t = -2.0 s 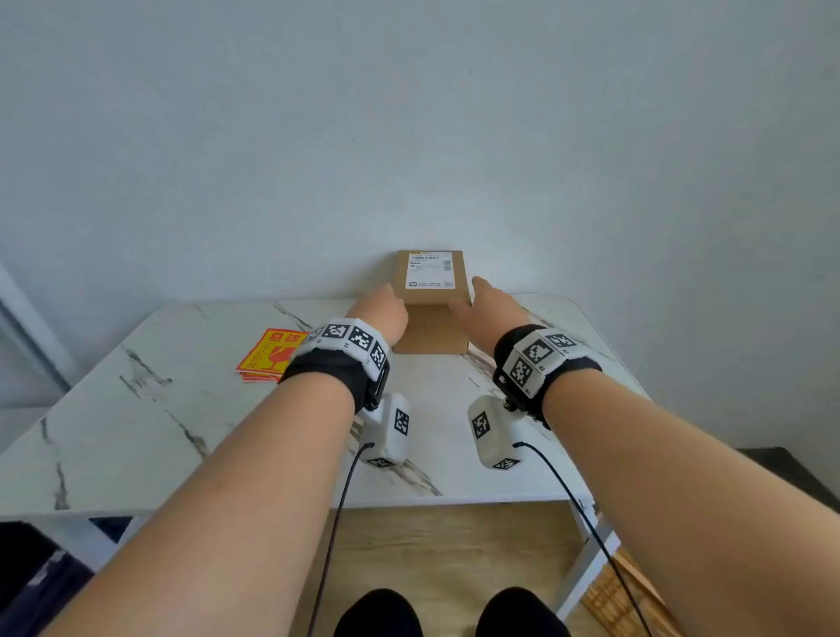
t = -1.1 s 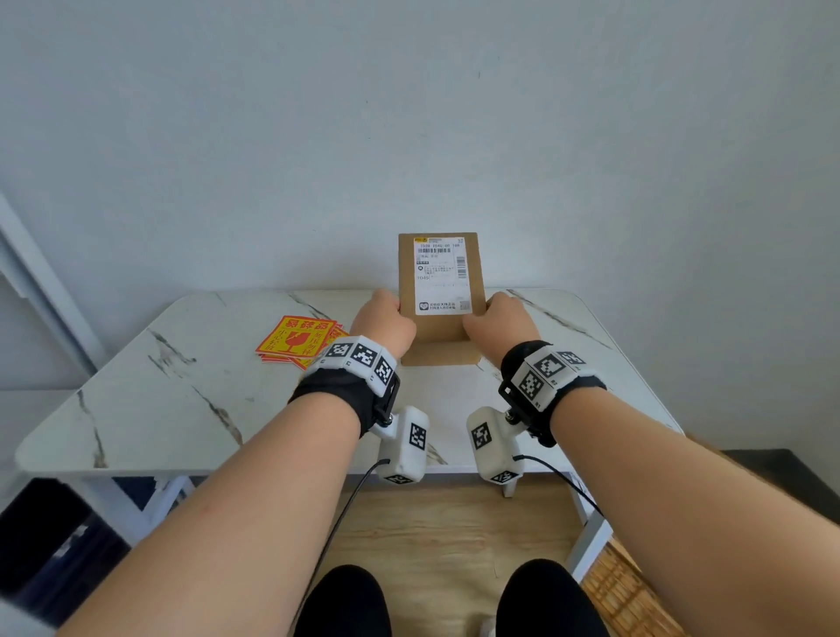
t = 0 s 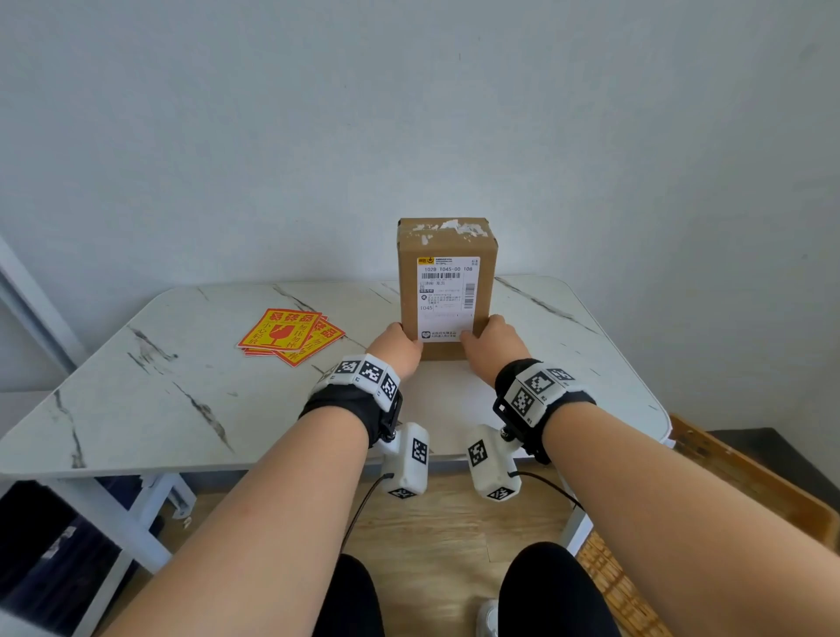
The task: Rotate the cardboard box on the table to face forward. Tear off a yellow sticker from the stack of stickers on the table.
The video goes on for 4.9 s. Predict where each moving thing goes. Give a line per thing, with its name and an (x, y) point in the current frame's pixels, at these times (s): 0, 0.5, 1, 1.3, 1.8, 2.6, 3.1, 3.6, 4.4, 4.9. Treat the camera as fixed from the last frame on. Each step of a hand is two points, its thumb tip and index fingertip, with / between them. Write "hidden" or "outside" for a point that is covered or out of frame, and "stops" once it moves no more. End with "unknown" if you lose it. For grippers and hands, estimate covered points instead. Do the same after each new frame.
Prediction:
yellow fragile sticker: hidden hidden (280, 328) (276, 330) (291, 347) (292, 345) (331, 375) (380, 404) (385, 395) (383, 393)
left hand: (417, 338)/(407, 334) (333, 349)/(333, 334) (271, 368)/(279, 339) (273, 366)/(282, 344) (267, 358)/(280, 353) (258, 349)/(265, 349) (284, 373)/(283, 371) (343, 409)/(344, 404) (361, 411)/(361, 400) (360, 411)/(359, 400)
right hand: (468, 330)/(485, 329) (411, 325)/(419, 349) (328, 335)/(326, 341) (318, 344)/(316, 353) (314, 352)/(323, 351) (329, 348)/(331, 355) (373, 361)/(368, 331) (391, 403)/(382, 397) (375, 412)/(371, 410) (369, 416)/(371, 415)

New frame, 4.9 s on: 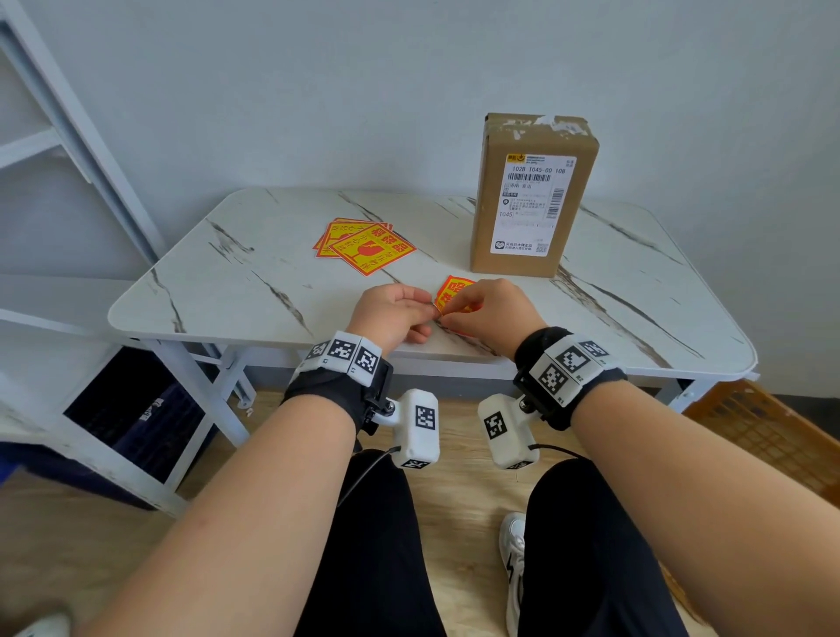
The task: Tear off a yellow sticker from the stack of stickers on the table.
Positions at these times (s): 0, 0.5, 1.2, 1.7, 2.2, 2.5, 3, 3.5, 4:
yellow fragile sticker: (454, 296) (452, 296) (455, 294) (456, 303) (462, 300) (444, 290) (425, 282) (446, 253) (439, 247)
white sticker backing paper: hidden hidden hidden hidden (424, 296) (399, 297) (369, 291) (354, 287) (325, 271)
left hand: (431, 311)/(429, 301) (428, 309)/(422, 295) (431, 313)/(432, 301) (421, 312)/(425, 301) (397, 292)/(413, 288) (361, 275)/(376, 276) (329, 279)/(344, 274) (313, 269)/(308, 270) (288, 280)/(293, 276)
right hand: (440, 316)/(441, 316) (440, 316)/(440, 318) (435, 312)/(437, 316) (450, 308)/(444, 317) (485, 277)/(478, 289) (480, 266)/(478, 276) (467, 253)/(472, 265) (489, 235)/(489, 245) (480, 226)/(473, 235)

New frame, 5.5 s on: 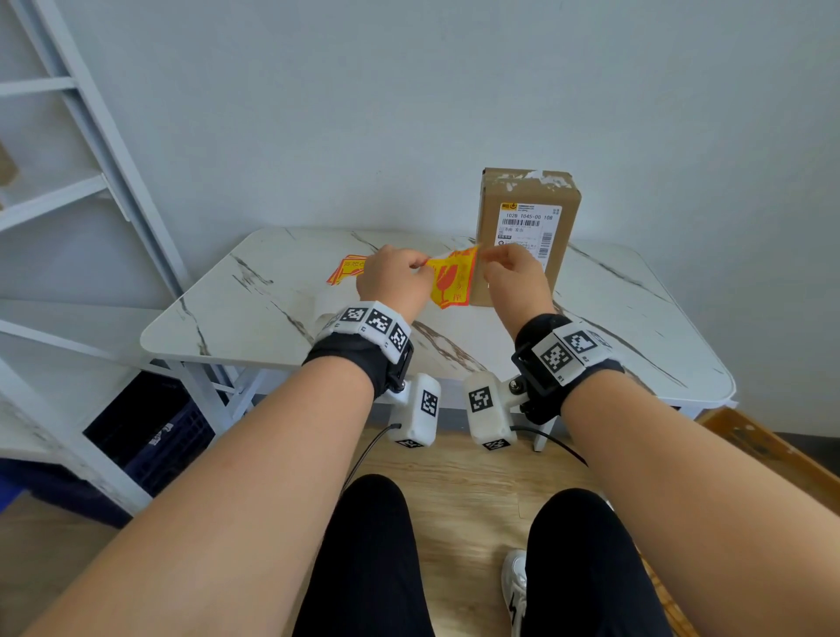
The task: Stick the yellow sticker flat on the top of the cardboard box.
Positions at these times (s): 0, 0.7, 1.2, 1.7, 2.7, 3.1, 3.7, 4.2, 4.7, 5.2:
yellow fragile sticker: (451, 277) (492, 224) (535, 162) (531, 165) (535, 169) (531, 176) (530, 182) (526, 188) (527, 192) (533, 189)
left hand: (428, 266)/(438, 271) (457, 240)/(444, 192) (505, 176)/(488, 154) (507, 164)/(484, 128) (507, 166)/(503, 145) (503, 168)/(513, 169) (520, 171)/(507, 178) (517, 177)/(515, 167) (523, 180)/(519, 177) (525, 171)/(519, 175)
right hand: (496, 266)/(481, 255) (523, 225)/(536, 212) (575, 166)/(589, 157) (571, 166)/(581, 156) (567, 176)/(569, 161) (573, 180)/(564, 158) (552, 172)/(526, 175) (556, 173)/(532, 164) (552, 174)/(535, 176) (558, 172)/(549, 168)

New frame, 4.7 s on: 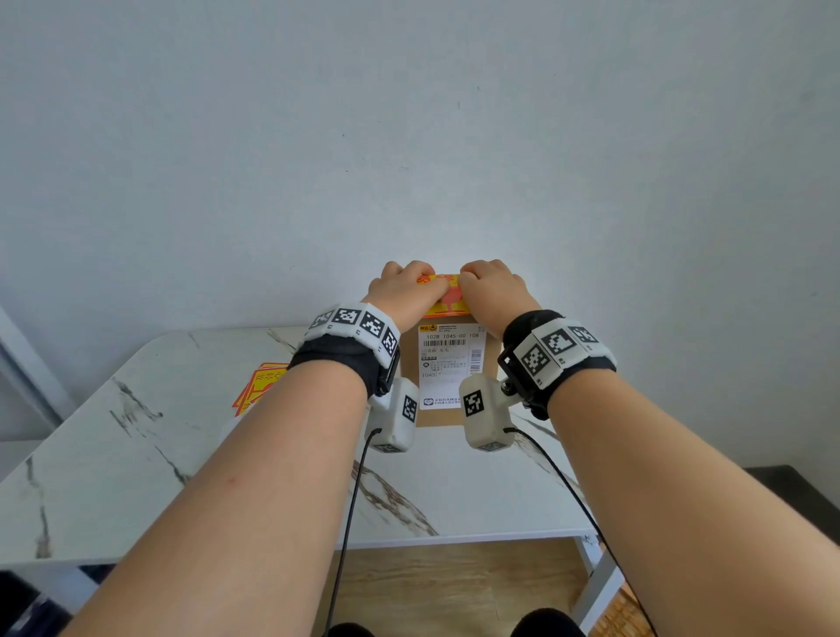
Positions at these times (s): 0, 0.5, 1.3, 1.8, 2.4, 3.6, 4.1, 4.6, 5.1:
cardboard box with shipping label: (450, 352) (450, 352) (450, 352) (450, 354) (451, 353) (442, 336) (444, 335) (442, 333) (444, 328)
yellow fragile sticker: (448, 296) (452, 295) (443, 297) (450, 308) (454, 331) (440, 301) (442, 300) (442, 294) (443, 279)
left hand: (440, 287)/(437, 277) (439, 280)/(436, 278) (452, 305)/(402, 268) (439, 341)/(420, 296) (463, 343)/(437, 273) (424, 330)/(406, 273) (425, 328)/(408, 272) (438, 315)/(408, 266) (427, 301)/(405, 262)
right hand: (470, 278)/(454, 275) (475, 279)/(467, 269) (481, 289)/(468, 273) (485, 306)/(470, 298) (493, 328)/(502, 277) (452, 332)/(479, 264) (460, 337)/(483, 273) (489, 294)/(476, 270) (487, 291)/(499, 269)

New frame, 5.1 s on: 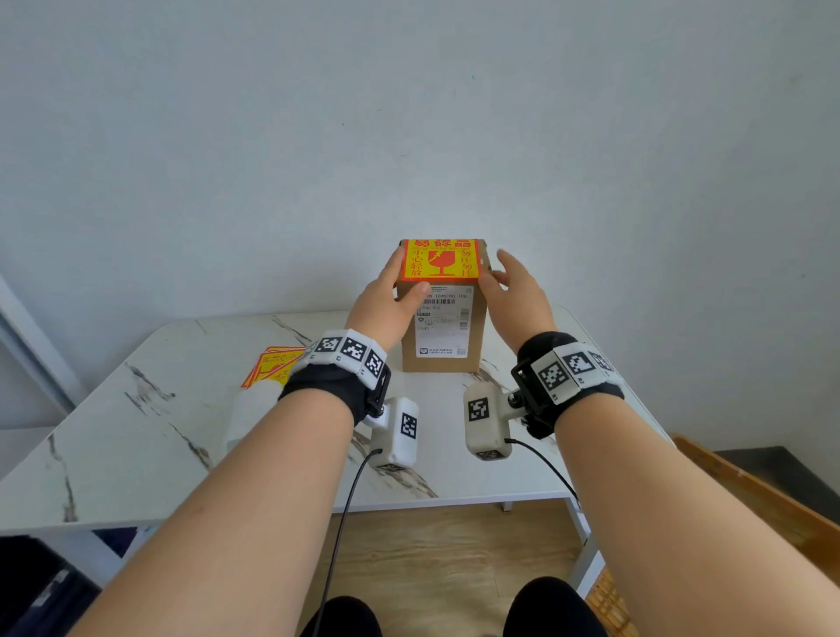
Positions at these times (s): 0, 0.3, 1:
cardboard box with shipping label: (442, 306) (442, 303) (429, 277)
yellow fragile sticker: (441, 260) (440, 255) (427, 233)
left hand: (426, 281)/(404, 244) (420, 300)/(404, 290) (410, 299)/(401, 284)
right hand: (483, 270)/(495, 251) (468, 320)/(469, 305) (460, 310)/(462, 287)

